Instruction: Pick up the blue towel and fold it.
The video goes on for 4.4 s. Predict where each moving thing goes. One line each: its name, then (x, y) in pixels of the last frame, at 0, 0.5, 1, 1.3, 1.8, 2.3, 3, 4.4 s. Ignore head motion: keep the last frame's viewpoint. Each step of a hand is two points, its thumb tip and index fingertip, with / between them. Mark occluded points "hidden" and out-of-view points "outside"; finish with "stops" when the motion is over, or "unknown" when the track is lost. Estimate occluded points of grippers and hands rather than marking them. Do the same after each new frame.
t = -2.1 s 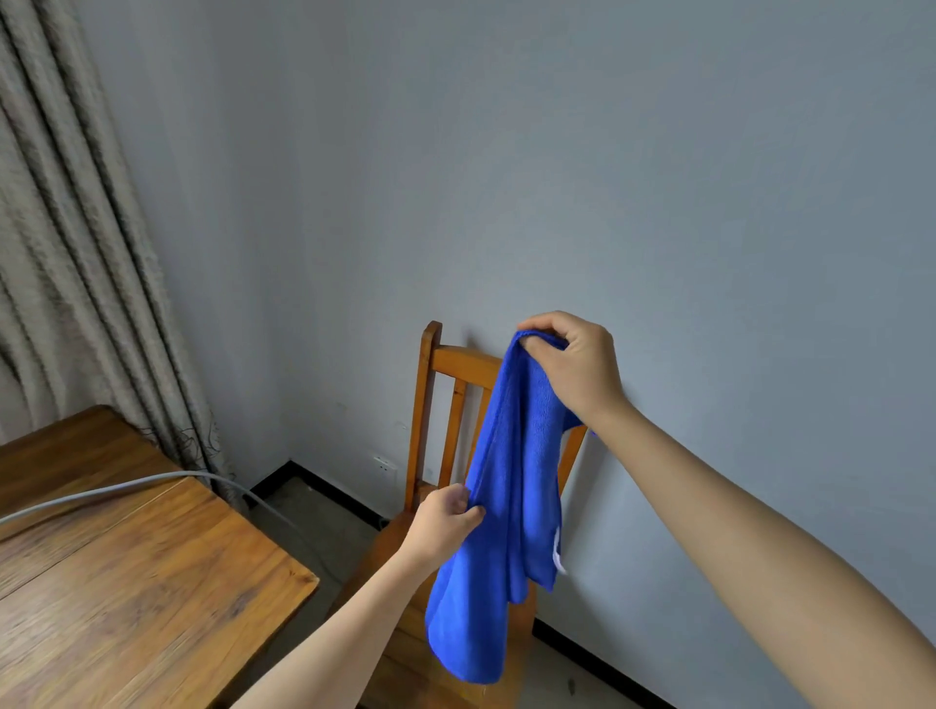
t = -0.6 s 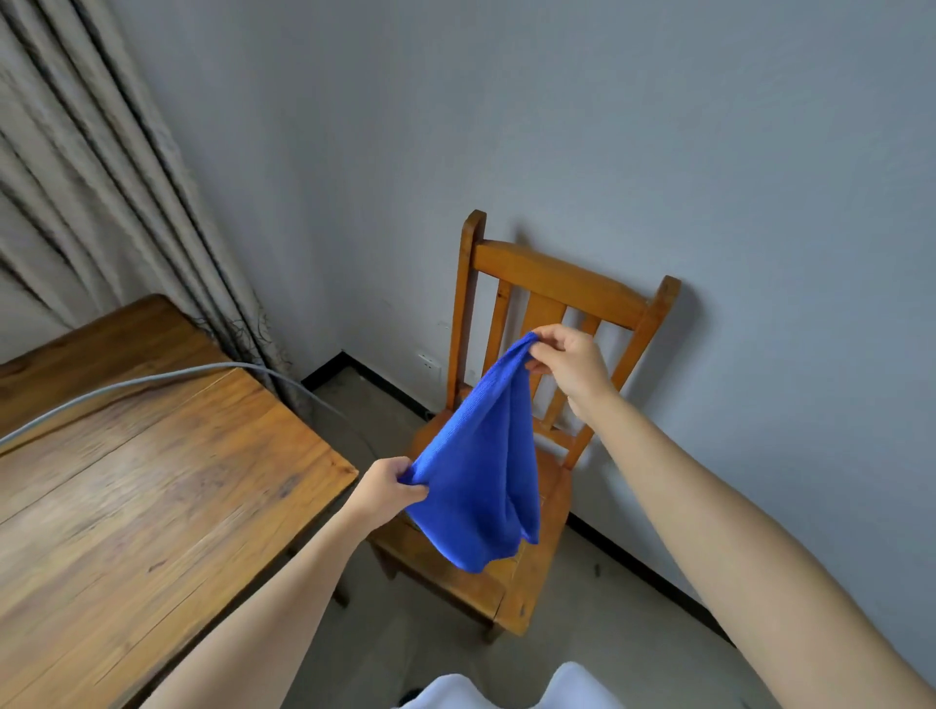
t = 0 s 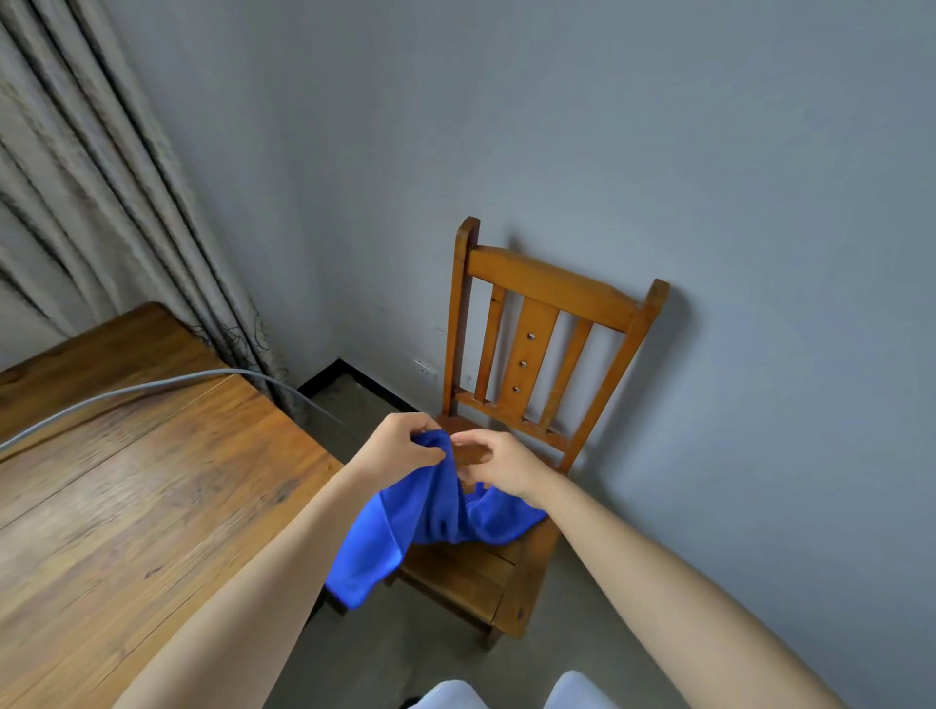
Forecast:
blue towel: (421, 509) (456, 488) (442, 522) (476, 489) (479, 464) (481, 391) (471, 312) (514, 594)
left hand: (438, 447)/(447, 441) (403, 471)/(398, 447) (451, 440)/(453, 406) (425, 479)/(426, 452) (364, 433)/(370, 435) (362, 291)/(373, 289) (336, 210)/(364, 214) (393, 596)/(404, 590)
right hand: (456, 472)/(446, 437) (486, 416)/(479, 415) (479, 433)/(469, 429) (503, 390)/(489, 386) (607, 362)/(596, 359) (634, 280)/(624, 279) (683, 195)/(668, 191) (616, 528)/(614, 522)

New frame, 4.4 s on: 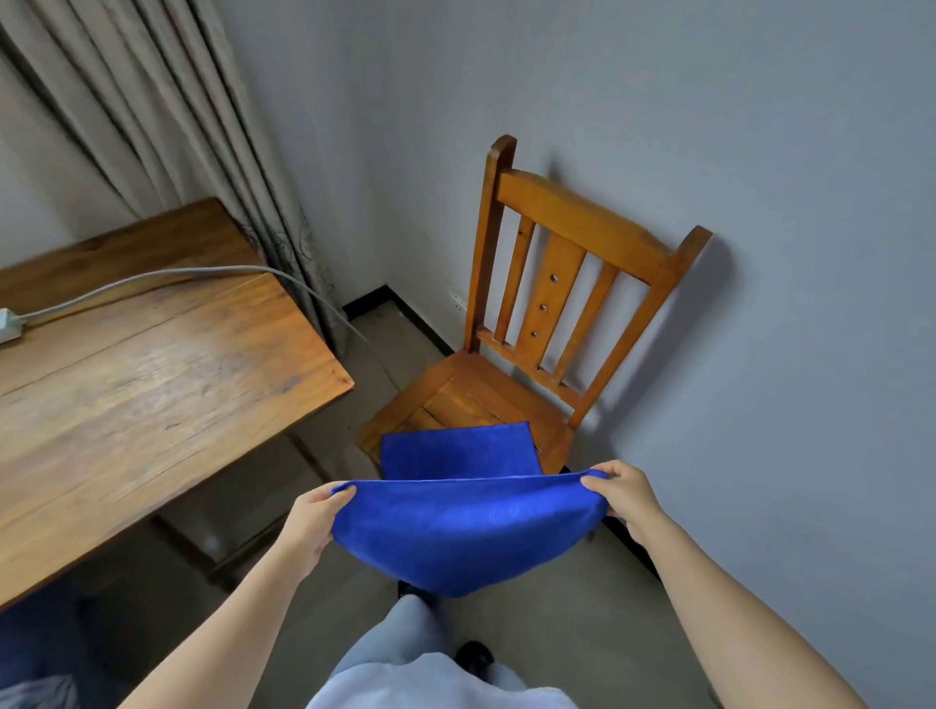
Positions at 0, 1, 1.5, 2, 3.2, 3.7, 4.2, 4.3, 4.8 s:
blue towel: (465, 515) (455, 456) (462, 469) (463, 476) hidden hidden (453, 416) (454, 436) (460, 471)
left hand: (352, 488)/(363, 486) (368, 424)/(375, 429) (384, 433)/(385, 435) (391, 446)/(377, 437) unknown
right hand: (586, 480)/(586, 475) (546, 417)/(547, 418) (524, 428)/(527, 426) (521, 429)/(531, 425) unknown

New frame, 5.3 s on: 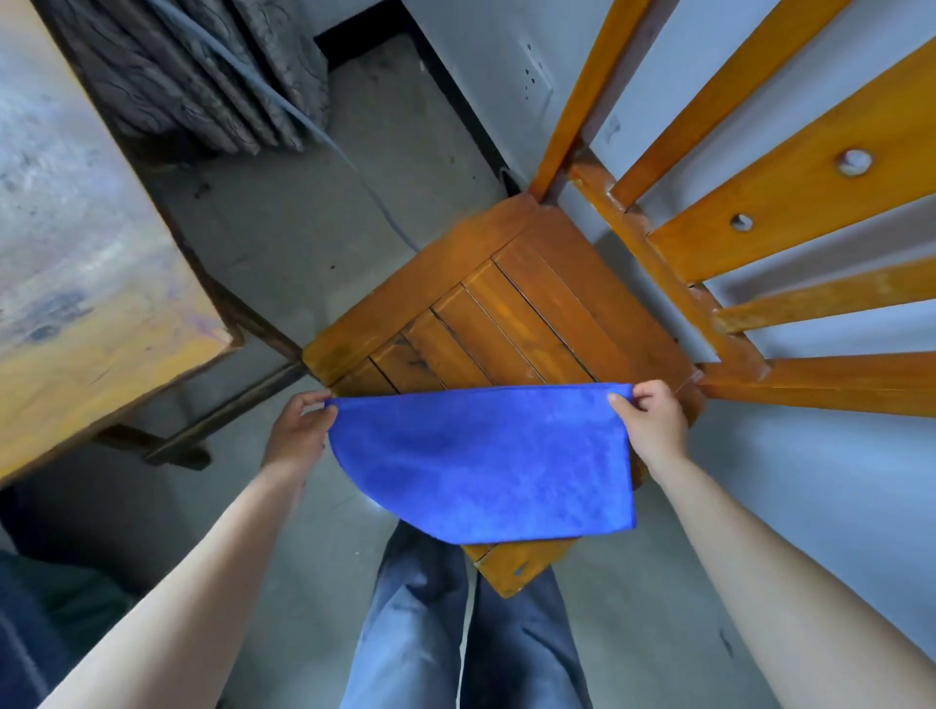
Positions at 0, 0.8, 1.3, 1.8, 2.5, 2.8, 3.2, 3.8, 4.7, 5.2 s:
blue towel: (490, 462) (491, 459) (586, 442) (577, 444) (530, 437) (523, 440) (519, 436) (530, 430) hidden hidden
left hand: (333, 404)/(334, 395) (418, 517)/(418, 441) (510, 454)/(506, 398) (456, 543)/(462, 478) (444, 425)/(459, 423) (488, 498)/(481, 429) (500, 543)/(501, 456) (468, 507)/(488, 464) unknown
right hand: (610, 394)/(621, 398) (596, 450)/(620, 436) (701, 436)/(710, 446) (666, 454)/(681, 447) (485, 465)/(476, 445) (555, 493)/(559, 454) (556, 543)/(550, 455) (575, 487)/(547, 471) unknown

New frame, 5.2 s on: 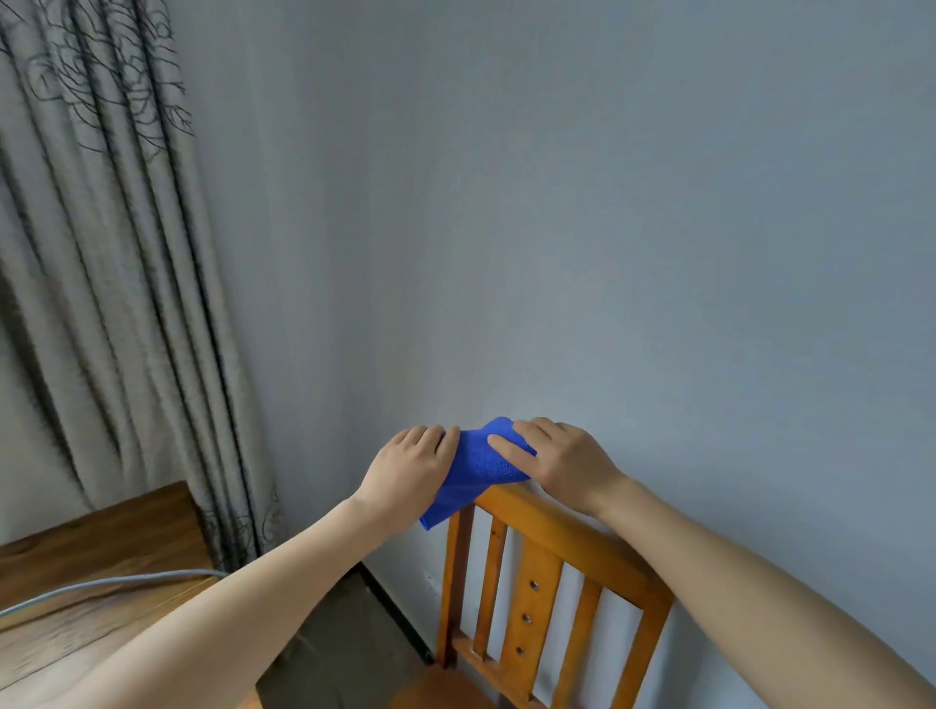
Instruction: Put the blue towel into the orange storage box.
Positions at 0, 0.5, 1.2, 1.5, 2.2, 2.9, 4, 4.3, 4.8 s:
blue towel: (474, 465) (306, 641) hidden hidden hidden hidden hidden hidden hidden
left hand: (426, 497)/(447, 448) outside/(254, 639) unknown
right hand: (513, 464)/(495, 430) (364, 566)/(320, 573) unknown

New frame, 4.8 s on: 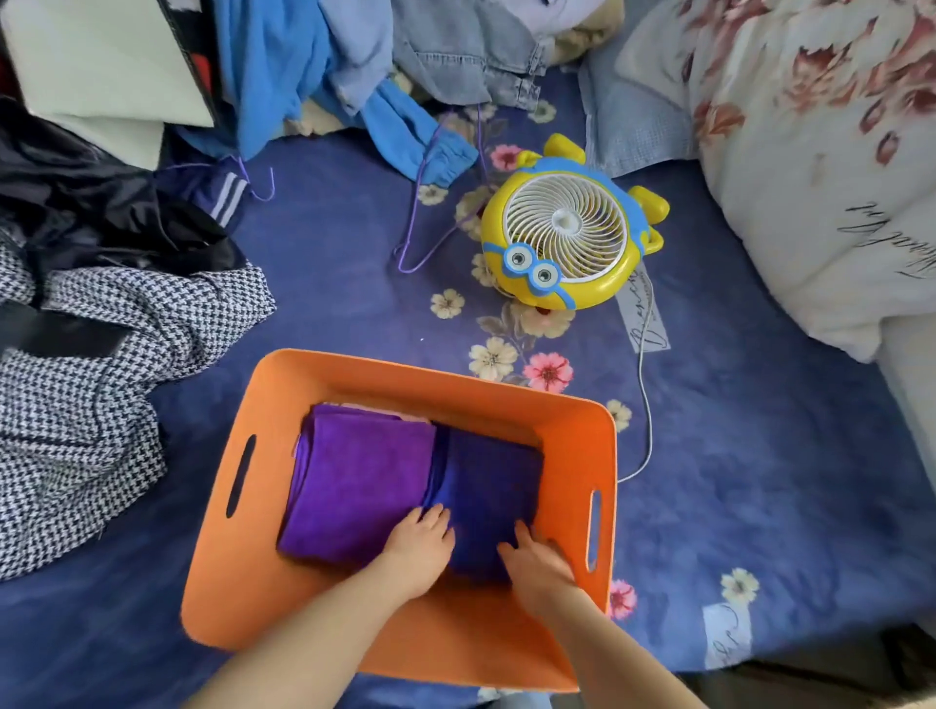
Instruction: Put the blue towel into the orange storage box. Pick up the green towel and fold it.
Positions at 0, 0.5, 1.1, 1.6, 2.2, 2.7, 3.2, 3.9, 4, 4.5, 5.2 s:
blue towel: (486, 497) (483, 500) (487, 543) (487, 543) (487, 543) (487, 543) hidden hidden hidden hidden hidden
left hand: (434, 545)/(455, 511) (440, 571)/(438, 551) (381, 591)/(371, 583) (316, 590)/(320, 559) outside unknown
right hand: (522, 559)/(501, 526) (504, 557)/(499, 527) (542, 571)/(535, 545) (564, 561)/(538, 521) outside/(511, 682) outside unknown

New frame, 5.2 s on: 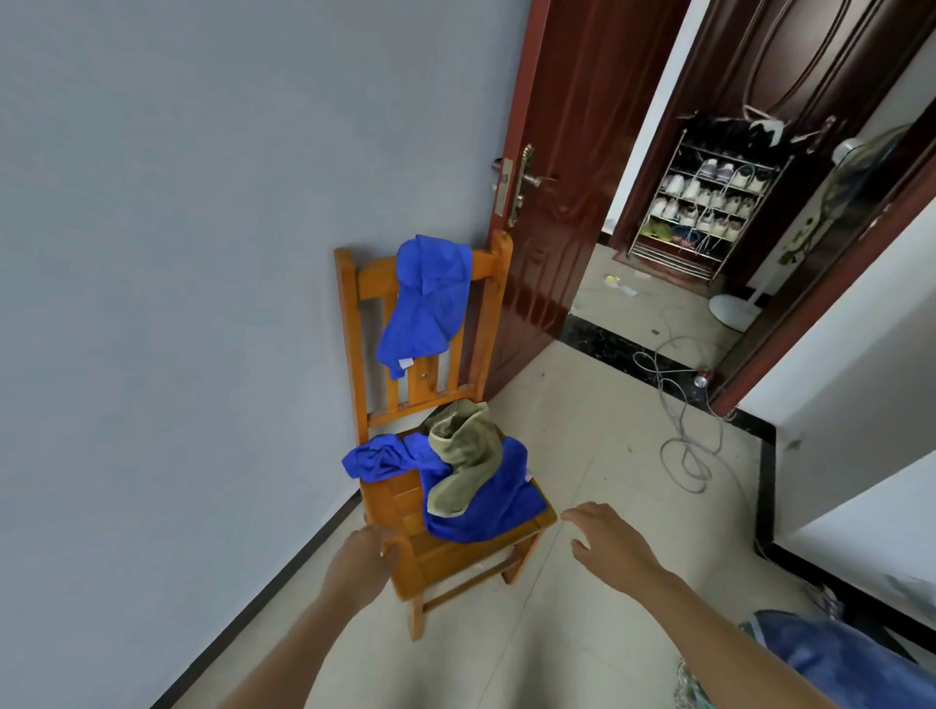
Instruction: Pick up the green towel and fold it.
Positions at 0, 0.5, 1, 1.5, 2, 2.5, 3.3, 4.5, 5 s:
green towel: (464, 453) (464, 453) (464, 453) (464, 453) (464, 445) (466, 453) (486, 412) (505, 317) (471, 372)
left hand: (394, 537)/(403, 529) (487, 503)/(486, 497) (445, 515)/(445, 519) (447, 460)/(442, 460) (465, 463)/(447, 456) (468, 480)/(462, 480) (479, 436)/(464, 430) (479, 243)/(486, 243) (480, 270)/(492, 267)
right hand: (569, 529)/(557, 500) (627, 466)/(609, 450) (559, 464)/(545, 459) (514, 440)/(503, 435) (483, 446)/(474, 427) (488, 435)/(489, 433) (494, 386)/(501, 382) (527, 279)/(533, 272) (488, 307)/(480, 302)

